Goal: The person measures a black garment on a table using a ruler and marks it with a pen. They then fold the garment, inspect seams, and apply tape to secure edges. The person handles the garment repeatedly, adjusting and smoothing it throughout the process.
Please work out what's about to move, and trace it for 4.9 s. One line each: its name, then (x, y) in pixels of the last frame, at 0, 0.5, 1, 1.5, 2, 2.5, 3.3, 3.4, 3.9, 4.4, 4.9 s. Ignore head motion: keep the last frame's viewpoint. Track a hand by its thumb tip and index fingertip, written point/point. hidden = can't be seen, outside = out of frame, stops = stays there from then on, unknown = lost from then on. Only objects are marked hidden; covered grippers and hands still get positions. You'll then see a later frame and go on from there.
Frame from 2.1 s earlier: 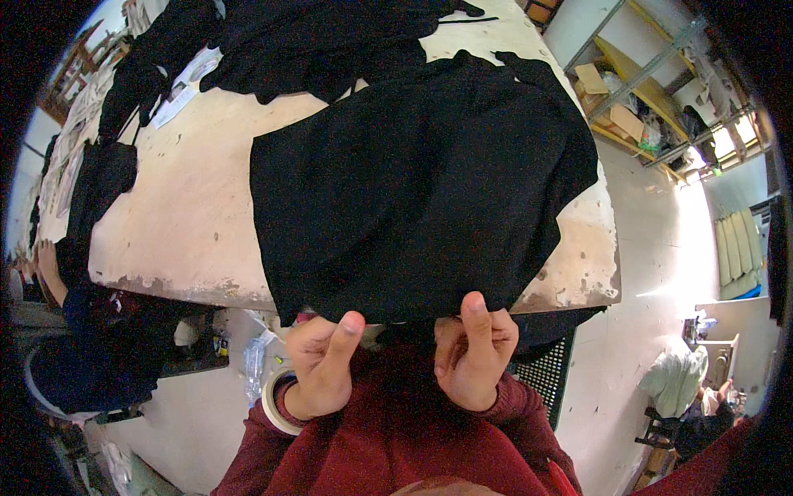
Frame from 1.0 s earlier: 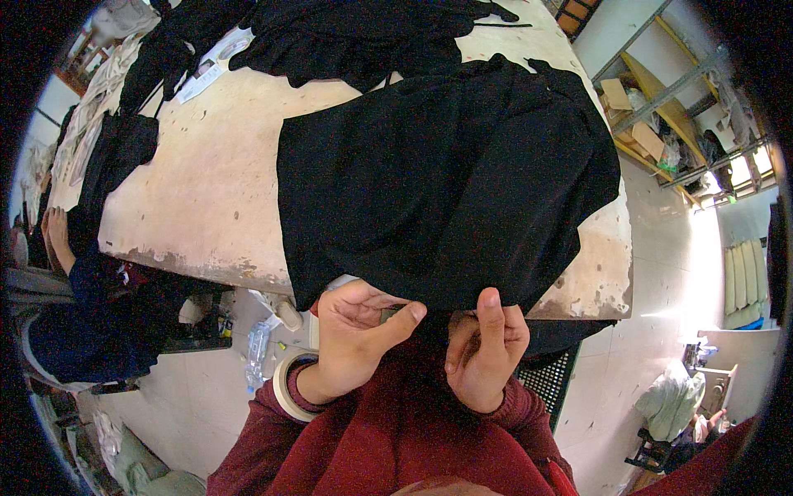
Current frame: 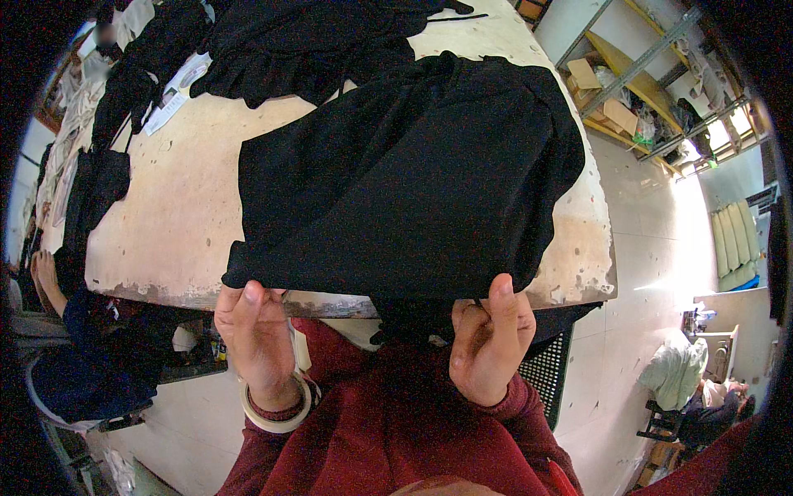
black garment: (409, 184) (414, 196) (426, 196) (388, 208) (383, 118) (424, 194) (378, 198) (376, 199) (367, 196) (372, 195) (378, 192)
roll of masking tape: (276, 409) (276, 408) (276, 423) (249, 425) (153, 353) (260, 412) (266, 415) (265, 412) (265, 407) (266, 379) (270, 362)
left hand: (243, 280)/(246, 290) (355, 329)/(366, 319) (340, 327)/(386, 306) (214, 327)/(157, 329) (58, 110)/(123, 82) (278, 258)/(294, 317) (312, 301)/(326, 308) (311, 297)/(318, 309) (303, 292)/(293, 309) (305, 244)/(336, 257) (311, 236)/(337, 243)
right hand: (508, 276)/(495, 329) (402, 325)/(411, 372) (414, 307)/(420, 355) (491, 214)/(472, 184) unknown

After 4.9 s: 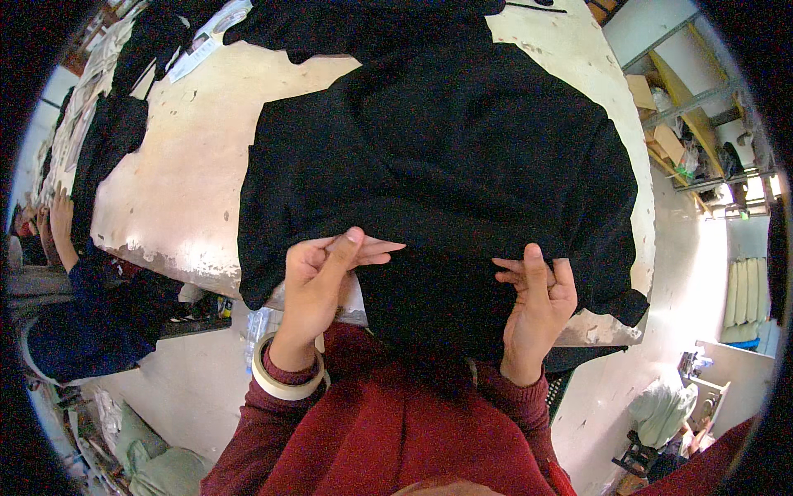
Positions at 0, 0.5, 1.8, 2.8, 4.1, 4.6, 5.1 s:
roll of masking tape: (289, 371) (280, 376) (280, 385) (288, 389) (286, 367) stops
left hand: (353, 232)/(381, 241) (332, 231)/(353, 240) (390, 320)/(406, 293) (355, 247)/(338, 249) (329, 212)/(338, 202) (344, 238)/(329, 207) (337, 228)/(323, 200)
right hand: (533, 245)/(538, 272) (530, 257)/(540, 279) (483, 319)/(492, 306) (525, 279)/(537, 285) (530, 241)/(523, 226) (533, 249)/(533, 232) (532, 248)/(533, 229)

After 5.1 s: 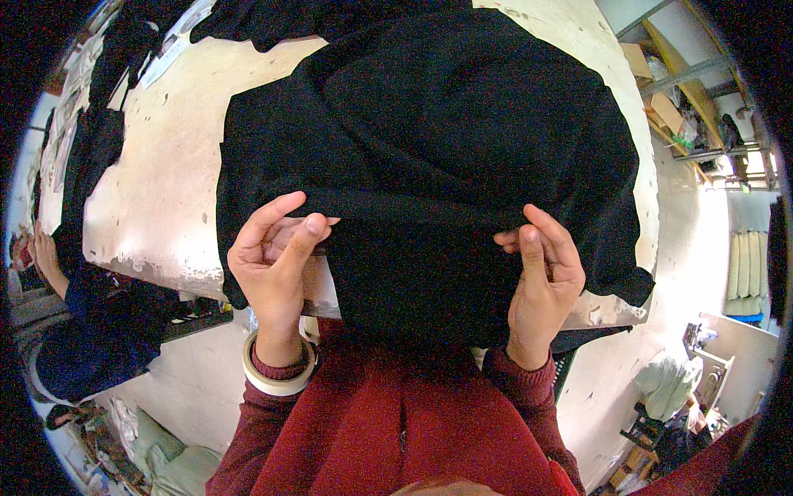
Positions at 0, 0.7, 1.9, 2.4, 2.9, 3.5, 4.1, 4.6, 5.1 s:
black garment: (431, 171) (428, 165) (413, 190) (406, 184) (406, 186) (437, 178) stops
roll of masking tape: (278, 367) (284, 366) (273, 380) (274, 383) (271, 385) (222, 407) (183, 207) (294, 281) (466, 248)
left hand: (313, 221)/(296, 193) (334, 209)/(313, 186) (373, 263)/(378, 248) (364, 277)/(368, 260) (350, 276)/(355, 261) (215, 256)/(210, 243) (205, 64)/(211, 54) (522, 25)/(541, 2) (415, 391)/(473, 232)
right hand: (526, 229)/(526, 207) (500, 228)/(537, 206) (493, 255)/(491, 236) (502, 278)/(504, 263) (512, 287)/(518, 276) (632, 288)/(638, 278) (511, 307)/(513, 300) (353, 324)/(344, 300) (468, 322)/(509, 283)

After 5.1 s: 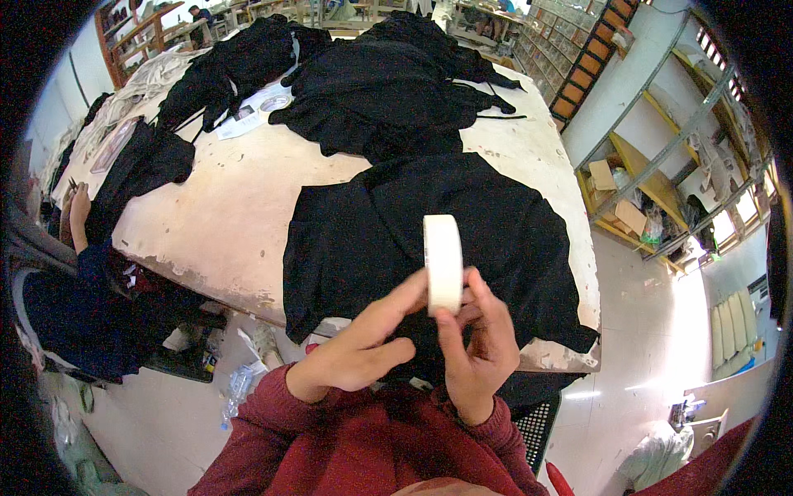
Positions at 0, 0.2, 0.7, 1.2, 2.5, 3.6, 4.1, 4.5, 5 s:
roll of masking tape: (444, 264) (416, 272) (403, 284) (396, 295) (425, 331) (439, 325) (434, 334) (433, 334) (421, 340)
left hand: (413, 352)/(447, 259) (387, 338)/(411, 236) (376, 268)/(404, 249) (361, 263)/(403, 259) (430, 364)/(450, 346) (430, 364)/(443, 343) (429, 372)/(444, 346) (405, 363)/(417, 353) (378, 337)/(402, 321)
right hand: (445, 313)/(465, 284) (445, 320)/(454, 292) (399, 334)/(431, 282) (417, 326)/(409, 312) (428, 311)/(439, 277) (437, 307)/(450, 278) (444, 309)/(451, 278) (445, 314)/(452, 283) (417, 352)/(450, 312)

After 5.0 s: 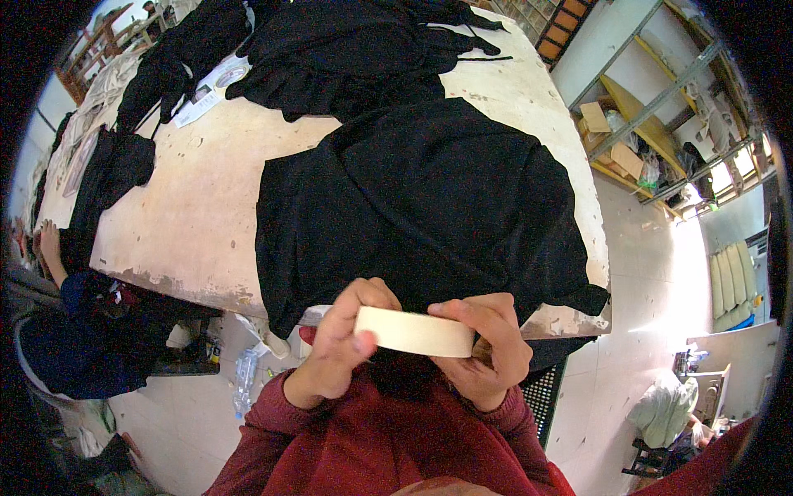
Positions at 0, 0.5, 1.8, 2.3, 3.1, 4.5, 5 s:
roll of masking tape: (415, 331) (387, 291) (390, 284) (397, 291) (398, 293) (401, 306) (389, 311)
left hand: (364, 339)/(392, 308) (322, 268)/(366, 261) (404, 334)/(413, 306) (416, 350)/(414, 321) (418, 347)/(417, 315) (416, 346)/(418, 307) (414, 331)/(417, 309)
right hand: (414, 341)/(447, 297) (394, 356)/(438, 281) (444, 321)/(447, 304) (432, 334)/(452, 338) (425, 342)/(431, 352) (439, 334)/(446, 329) (426, 325)/(437, 308)

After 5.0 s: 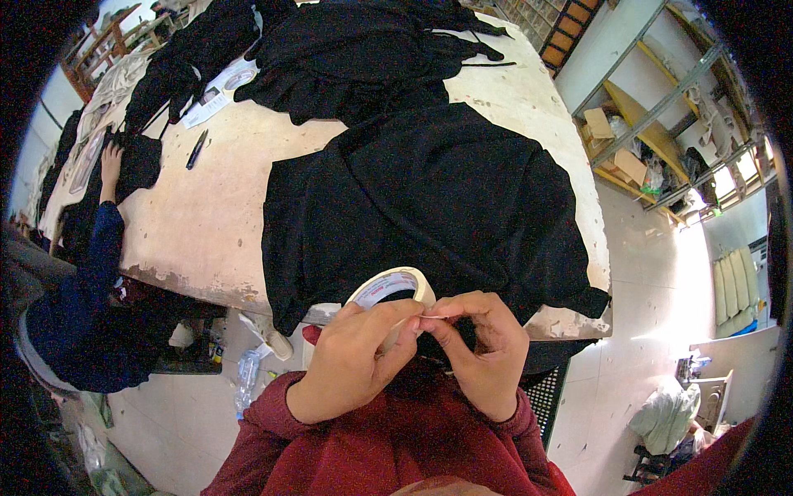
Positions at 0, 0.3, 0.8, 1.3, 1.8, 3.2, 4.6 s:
black garment: (426, 216) (426, 216) (426, 216) (426, 216) (426, 216) (426, 216) (400, 228)
roll of masking tape: (390, 308) (373, 309) (307, 370) (306, 354) (302, 354) (223, 233) (247, 227)
small piece of masking tape: (432, 317) (424, 325) (387, 346) (354, 363) (324, 378) (417, 319) (472, 267)
left hand: (415, 328)/(418, 306) (399, 336)/(407, 318) (305, 388)/(300, 378) (308, 377)/(301, 372) (306, 381)/(303, 376) (237, 230)/(228, 218) (397, 321)/(408, 301)
right hand: (427, 322)/(437, 306) (419, 328)/(423, 312) (331, 408)/(320, 396) (336, 394)/(324, 374) (331, 390)/(325, 369) (432, 322)/(426, 296) (448, 309)/(458, 284)

